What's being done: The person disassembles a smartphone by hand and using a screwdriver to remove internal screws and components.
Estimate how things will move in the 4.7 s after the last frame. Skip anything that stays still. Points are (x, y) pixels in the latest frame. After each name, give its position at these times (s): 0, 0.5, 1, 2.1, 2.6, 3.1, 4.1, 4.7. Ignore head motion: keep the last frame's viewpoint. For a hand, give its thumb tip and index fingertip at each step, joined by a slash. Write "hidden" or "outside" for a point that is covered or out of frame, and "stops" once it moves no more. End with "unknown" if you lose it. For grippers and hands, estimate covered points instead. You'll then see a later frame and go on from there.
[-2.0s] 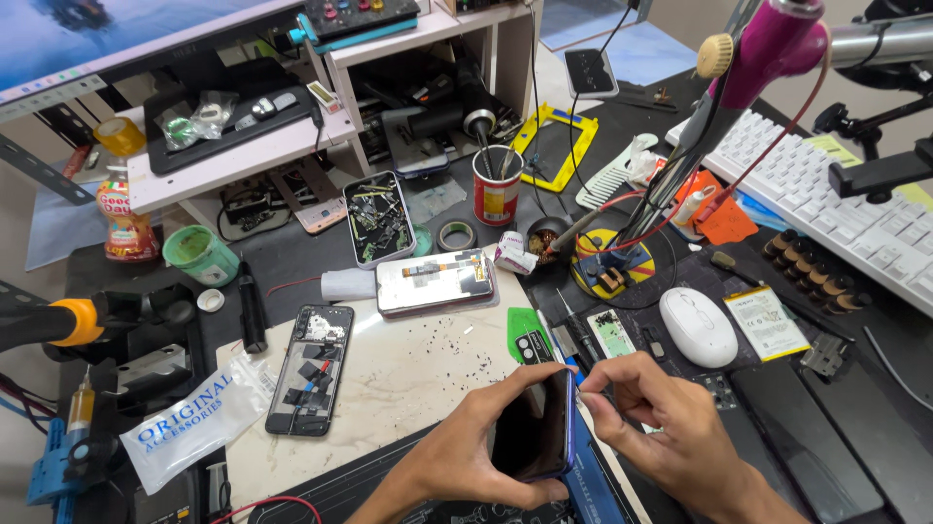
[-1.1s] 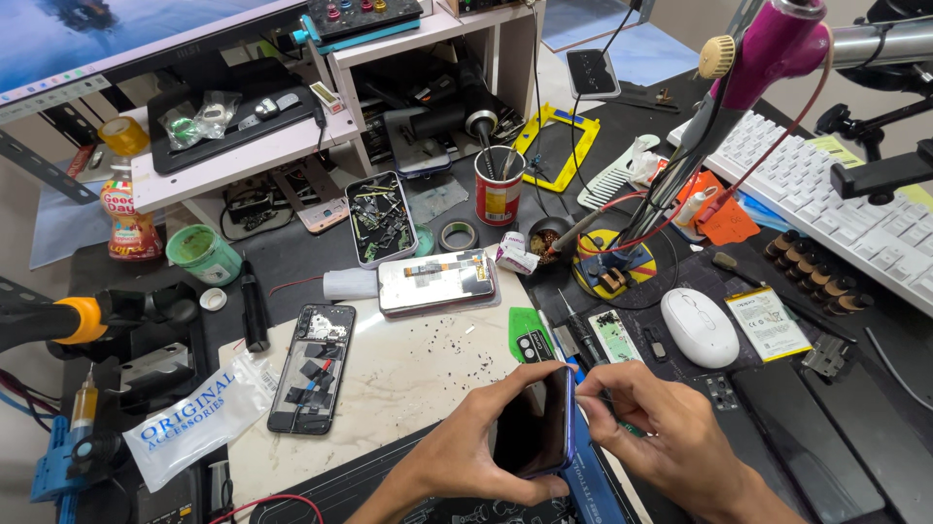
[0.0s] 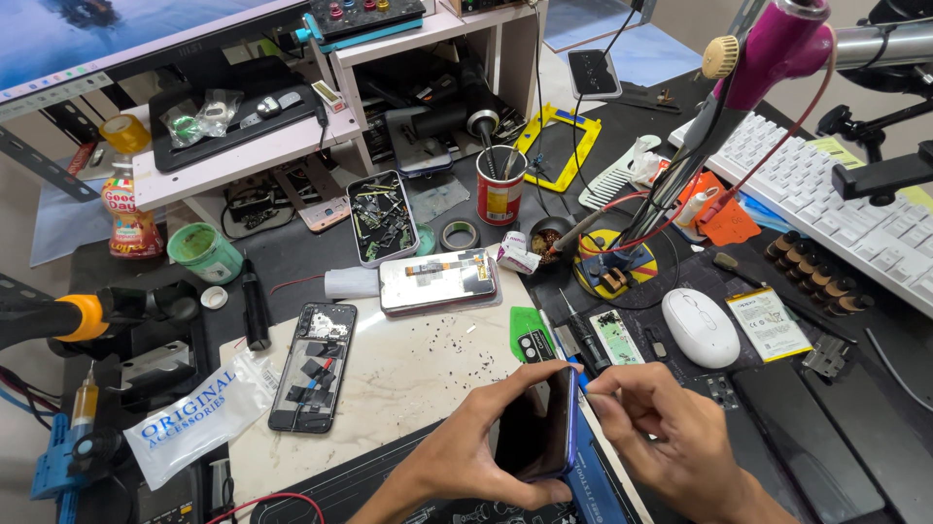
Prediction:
blue-edged smartphone with black screen: (539, 428) (540, 429) (537, 426) (526, 409) (502, 396) (484, 397) (484, 413) (486, 420)
left hand: (553, 500)/(567, 369) (553, 500)/(568, 369) (553, 497)/(566, 371) (556, 471)/(560, 346) (525, 451)/(534, 332) (513, 452)/(522, 332) (511, 467)/(531, 352) (510, 472)/(538, 363)
right hand: (602, 405)/(602, 384) (595, 408)/(598, 386) (586, 408)/(592, 385) (637, 329)/(643, 326) (652, 325)/(659, 319) (578, 370)/(561, 350) (568, 385)/(556, 376) (565, 406)/(562, 390)

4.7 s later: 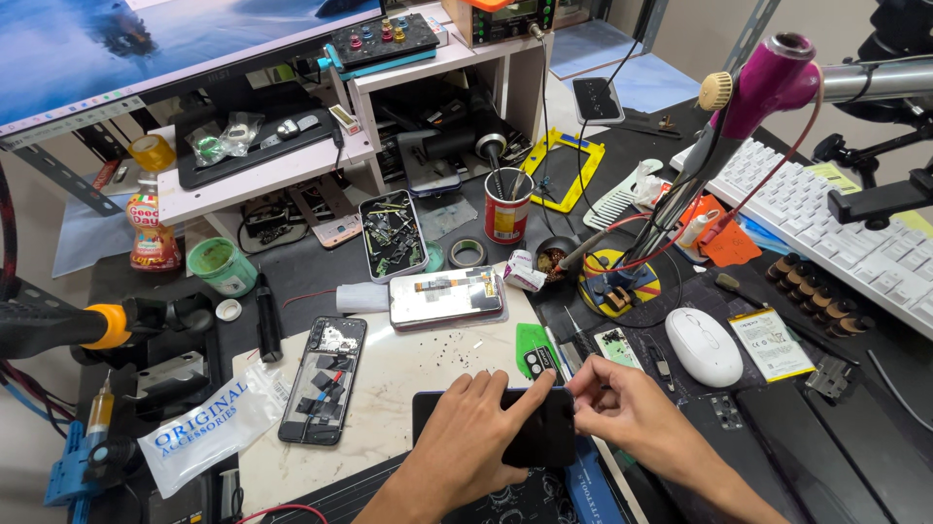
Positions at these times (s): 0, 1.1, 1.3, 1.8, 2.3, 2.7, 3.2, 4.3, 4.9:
right hand: (572, 415)/(570, 400) (574, 388)/(564, 386) (575, 387)/(562, 383) (571, 391)/(567, 393) (567, 396)/(569, 395) (573, 394)/(571, 397) (581, 394)/(568, 392) (600, 380)/(605, 375) (643, 354)/(643, 336)

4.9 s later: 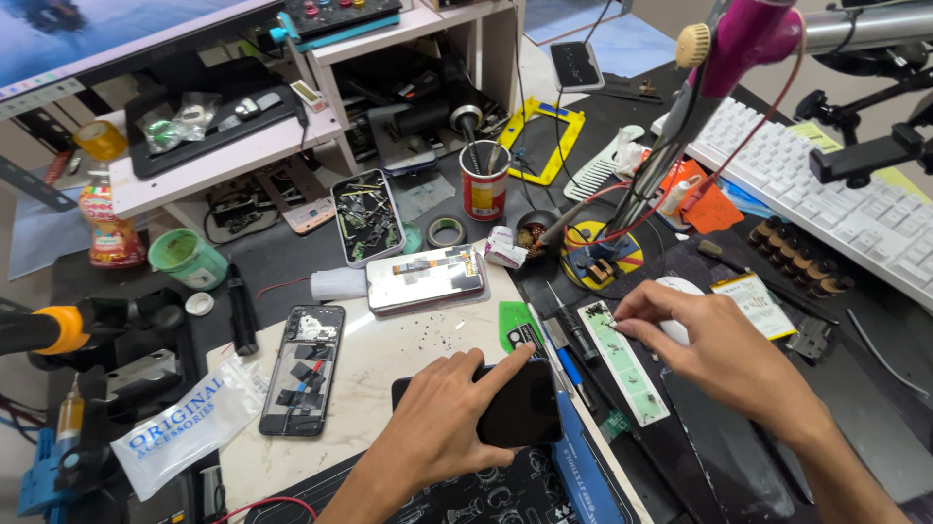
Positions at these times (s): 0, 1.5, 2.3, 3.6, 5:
blue-edged smartphone with black screen: (478, 409) (470, 399) (445, 405) stops
left hand: (510, 465)/(526, 343) (500, 454)/(504, 331) (471, 457)/(477, 335) (469, 460)/(484, 341) (472, 454)/(500, 362)
right hand: (620, 330)/(619, 312) (542, 367)/(517, 350) (516, 376)/(491, 355) (516, 384)/(496, 366) (527, 387)/(515, 392)

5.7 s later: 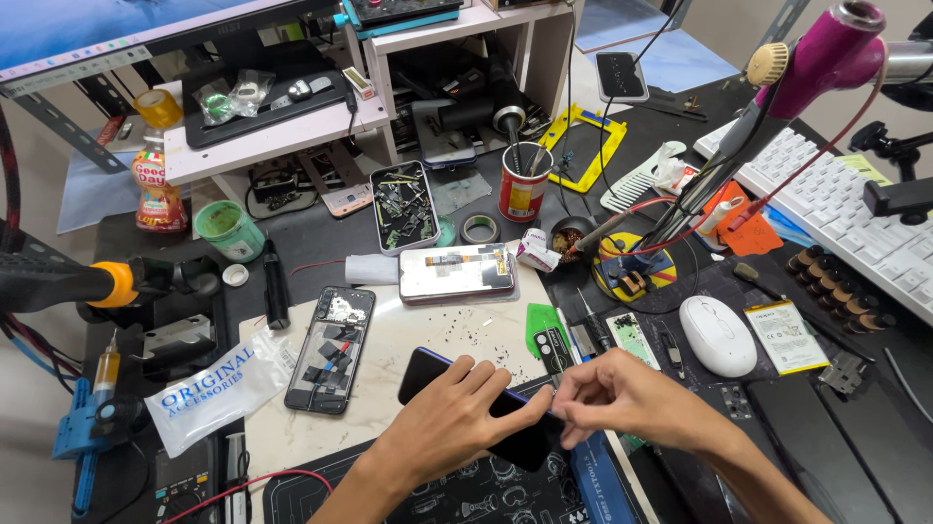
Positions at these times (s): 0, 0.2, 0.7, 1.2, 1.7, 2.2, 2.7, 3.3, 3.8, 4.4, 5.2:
blue-edged smartphone with black screen: (481, 408) (498, 414) (459, 398) (464, 403) (476, 387) (455, 363) (451, 368) (456, 374) (456, 375) (447, 369) (445, 366)
left hand: (492, 442)/(548, 389) (520, 463)/(559, 375) (438, 354)/(530, 335) (445, 379)/(542, 349) (511, 429)/(513, 316) (442, 330)/(421, 305) (442, 328)/(404, 307) (432, 329)/(415, 332) (434, 328)/(420, 339) (434, 330)/(397, 323) (459, 337)/(387, 296)
right hand: (559, 408)/(560, 420) (571, 391)/(573, 413) (591, 369)/(567, 381) (592, 364)/(568, 373) (550, 389)/(536, 378) (507, 425)/(502, 383) (517, 426)/(496, 388) (516, 411)/(503, 374) (518, 407)/(504, 374) (521, 402)/(510, 380) (508, 428)/(500, 415)

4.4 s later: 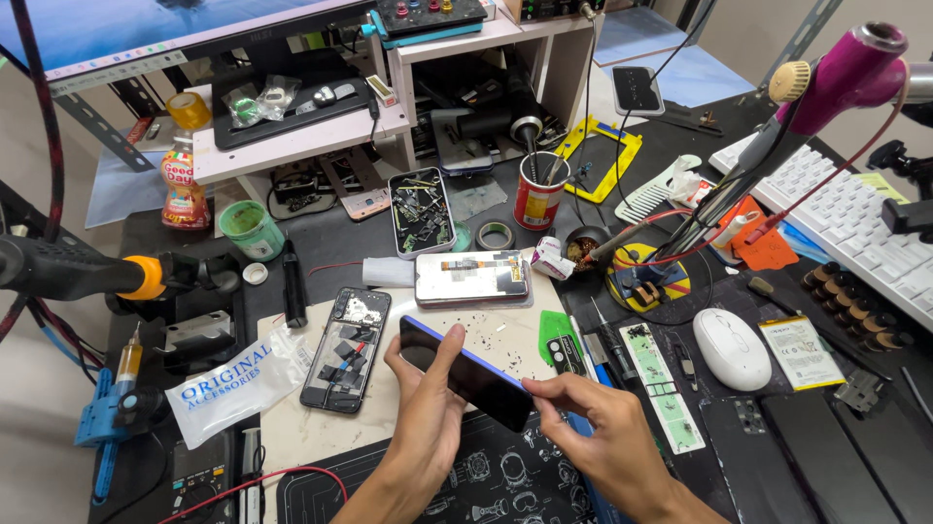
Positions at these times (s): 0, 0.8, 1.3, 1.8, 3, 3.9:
blue-edged smartphone with black screen: (466, 373) (464, 369) (481, 379) (488, 387) (506, 409) (500, 403)
left hand: (455, 333)/(418, 326) (480, 340)/(409, 299) (480, 343)/(460, 316) (492, 349)/(461, 313) (526, 374)/(482, 319) (535, 396)/(475, 316)
right hand: (539, 408)/(528, 385) (525, 434)/(517, 421) (526, 437)/(532, 440) (525, 428)/(522, 418) (539, 385)/(531, 375) (556, 366)/(538, 349)

